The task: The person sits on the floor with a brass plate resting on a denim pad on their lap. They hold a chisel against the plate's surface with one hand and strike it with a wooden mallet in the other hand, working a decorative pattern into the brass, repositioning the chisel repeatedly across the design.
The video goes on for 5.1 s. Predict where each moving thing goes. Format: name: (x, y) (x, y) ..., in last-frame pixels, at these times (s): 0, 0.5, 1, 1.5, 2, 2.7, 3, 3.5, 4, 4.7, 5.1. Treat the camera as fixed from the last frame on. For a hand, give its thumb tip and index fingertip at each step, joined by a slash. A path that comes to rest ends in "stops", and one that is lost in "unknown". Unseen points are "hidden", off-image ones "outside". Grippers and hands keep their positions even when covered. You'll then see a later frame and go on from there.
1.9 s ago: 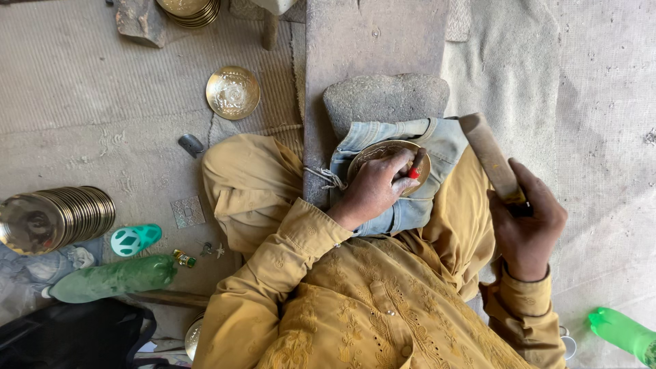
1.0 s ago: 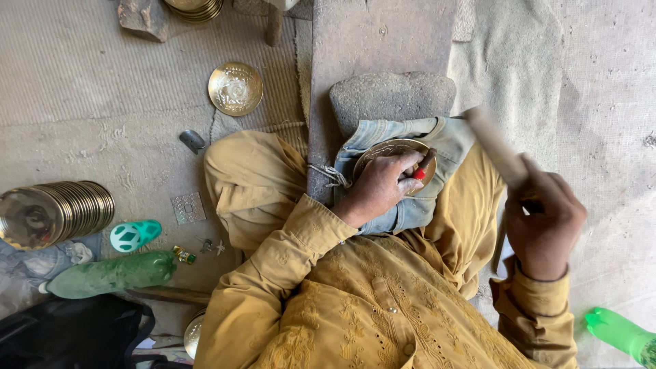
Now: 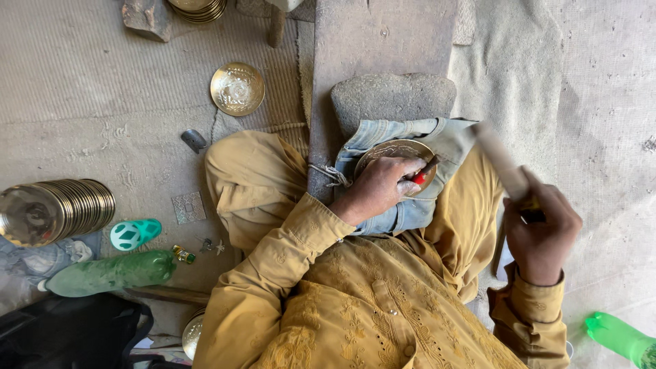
wooden mallet stick: (504, 167) (477, 178) (500, 176) (473, 184) (507, 182) (476, 194) (501, 190) (484, 194) (472, 201) (491, 202) (488, 202)
left hand: (420, 186)/(423, 171) (421, 190)/(425, 174) (420, 193)/(429, 170) (417, 194)/(428, 170) (418, 193)/(430, 172) (415, 194)/(427, 177) (414, 196)/(423, 181) (412, 194)/(423, 180) (413, 195)/(416, 185) stops
right hand: (511, 195)/(514, 178) (508, 200)/(513, 193) (496, 205)/(503, 191) (490, 210)/(496, 199) (488, 212)/(501, 190) (485, 217)/(495, 192) (481, 218)/(498, 196) (478, 222)/(495, 198) (475, 225)/(496, 204) (469, 229)/(487, 211) (469, 230)/(485, 212)

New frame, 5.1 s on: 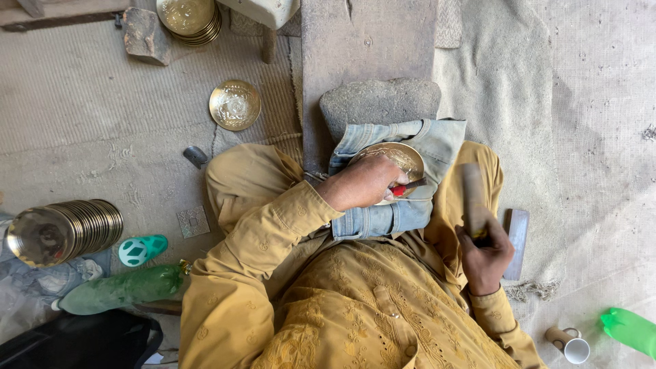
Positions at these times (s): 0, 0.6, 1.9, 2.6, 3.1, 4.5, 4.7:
wooden mallet stick: (475, 202) (477, 174) (466, 183) (468, 186) (472, 185) (476, 195) (474, 196)
chisel with red band: (400, 190) (400, 149) (404, 187) (406, 188) (404, 191) (401, 197) (401, 197)
engraved brass plate: (385, 172) (391, 173) (376, 191) stops
left hand: (394, 201)/(402, 187) (394, 148)/(403, 133) (405, 198)/(412, 167) (403, 201)/(409, 179) (402, 202)/(410, 184) (398, 211)/(407, 191) (398, 212)/(409, 191)
right hand: (458, 231)/(472, 212) (447, 199)/(462, 194) (461, 214)/(479, 184) (488, 207)/(497, 188) (482, 207)/(487, 189) (464, 221)/(478, 199) (465, 221)/(480, 200)

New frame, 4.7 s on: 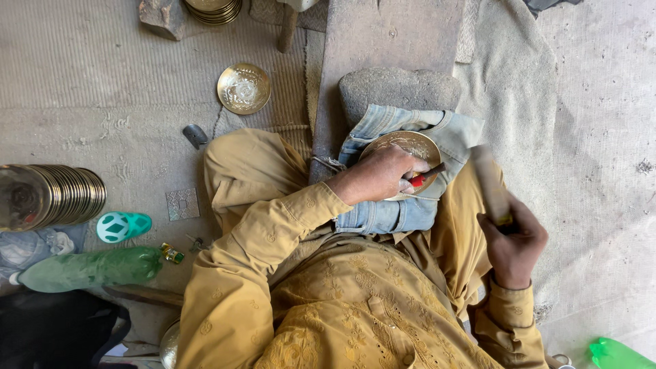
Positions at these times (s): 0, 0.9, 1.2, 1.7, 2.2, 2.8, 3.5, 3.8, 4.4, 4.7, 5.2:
wooden mallet stick: (492, 188) (472, 198) (489, 196) (464, 202) (486, 203) (470, 209) (421, 131) (445, 128) (497, 159) (477, 164) (501, 164)
chisel with red band: (418, 180) (415, 184) (414, 184) (411, 185) (410, 186) (407, 184) (391, 157) (410, 164) (421, 164) stops
left hand: (414, 196)/(427, 175) (411, 198)/(419, 180) (408, 198)/(421, 180) (406, 200)/(419, 180) (402, 200)/(417, 180) (406, 193)/(421, 176) (391, 162)/(393, 146) (412, 171)/(413, 152) (422, 174)/(429, 146) stops
right hand: (480, 214)/(499, 192) (473, 221)/(494, 200) (469, 225)/(488, 207) (465, 229)/(485, 212) (463, 231)/(480, 217) (464, 233)/(480, 213) (437, 151)/(440, 125) (435, 149)/(450, 125) (485, 190)/(508, 162) (499, 191)/(505, 166) (501, 191)/(513, 171)

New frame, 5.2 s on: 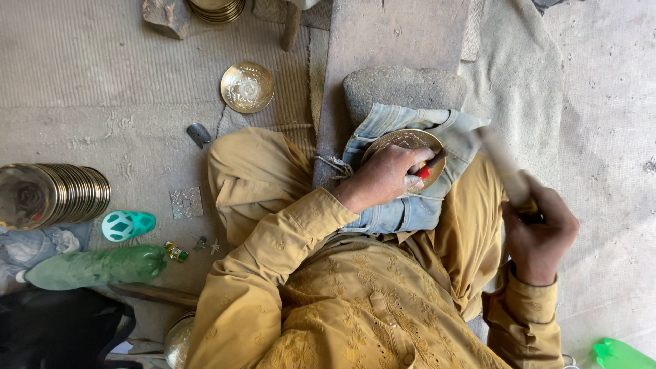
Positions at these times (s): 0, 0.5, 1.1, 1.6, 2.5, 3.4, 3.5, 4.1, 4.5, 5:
wooden mallet stick: (505, 170) (508, 171) (511, 173) (486, 189) (516, 186) (492, 196) (474, 197) (470, 198) (470, 201) (493, 183)
chisel with red band: (424, 172) (424, 175) (423, 178) (421, 179) (420, 180) (418, 181) (417, 181) (414, 181) (415, 182) (420, 135)
left hand: (422, 183)/(434, 153) (420, 186)/(435, 162) (420, 188)/(433, 169) (419, 192)/(431, 171) (416, 194)/(425, 175) (413, 194)/(419, 178) (413, 193)/(420, 177) (410, 193)/(421, 177) (408, 195)/(422, 177) (412, 140)/(423, 122)
right hand: (505, 198)/(518, 178) (503, 203)/(519, 178) (496, 207)/(514, 183) (492, 213)/(505, 191) (488, 217)/(504, 196) (477, 226)/(495, 203) (476, 227)/(491, 203) (473, 225)/(489, 210) (475, 228)/(495, 213) (460, 204)/(476, 195)

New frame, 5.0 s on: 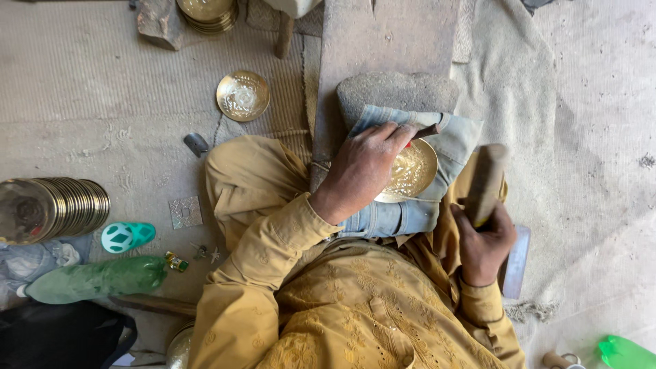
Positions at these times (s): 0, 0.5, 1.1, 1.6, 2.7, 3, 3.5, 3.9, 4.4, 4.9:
wooden mallet stick: (485, 186) (440, 138) (441, 133) (468, 147) (517, 148) (485, 165) (489, 162) (501, 162) (495, 172) (524, 166)
chisel with red band: (410, 141) (379, 144) (380, 145) (426, 168) (424, 167) (425, 169) (425, 170) (425, 173) stops
left hand: (402, 147)/(413, 129) (370, 152)/(374, 131) (363, 153)/(370, 136) (430, 175)/(432, 147) (427, 178)/(427, 156) (427, 180)/(428, 160) (426, 182)/(429, 160) (424, 184)/(429, 163) (424, 184)/(434, 162) (422, 189)/(426, 173)
right hand: (454, 207)/(469, 198) (432, 161)/(445, 142) (435, 154)/(451, 134) (463, 182)/(483, 149) (521, 174)/(522, 163) (518, 176)/(523, 164) (521, 179)/(526, 165) (516, 188)/(523, 169) (522, 191)/(534, 174) (516, 199)/(520, 186)

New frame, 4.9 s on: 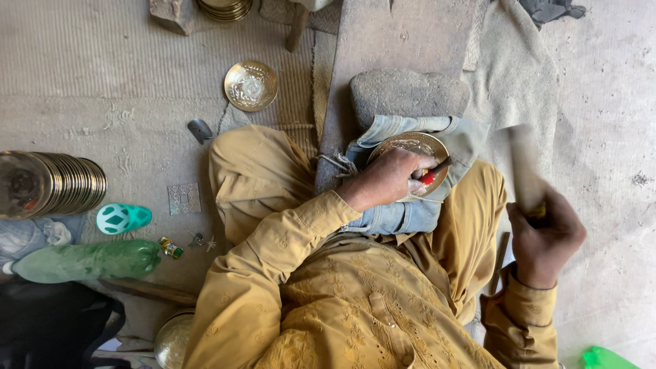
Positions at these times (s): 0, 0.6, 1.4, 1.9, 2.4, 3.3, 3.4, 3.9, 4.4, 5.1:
wooden mallet stick: (526, 173) (529, 178) (526, 184) (481, 193) (526, 190) (473, 197) (513, 195) (483, 202) (486, 201) (498, 199)
chisel with red band: (428, 177) (427, 180) (426, 181) (423, 183) (423, 183) (420, 181) stops
left hand: (425, 190)/(430, 174) (427, 191)/(428, 178) (422, 195)/(434, 176) (418, 196)/(423, 181) (417, 194)/(423, 180) (414, 193)/(424, 179) (414, 192)/(427, 177) (411, 194)/(426, 178) stops
right hand: (516, 205)/(521, 192) (503, 210)/(514, 197) (495, 212)/(510, 193) (489, 216)/(499, 196) (488, 217)/(504, 202) (481, 221)/(491, 207) (482, 221)/(497, 215) (481, 223)/(498, 209) (471, 229)/(492, 209) (473, 228)/(497, 206)

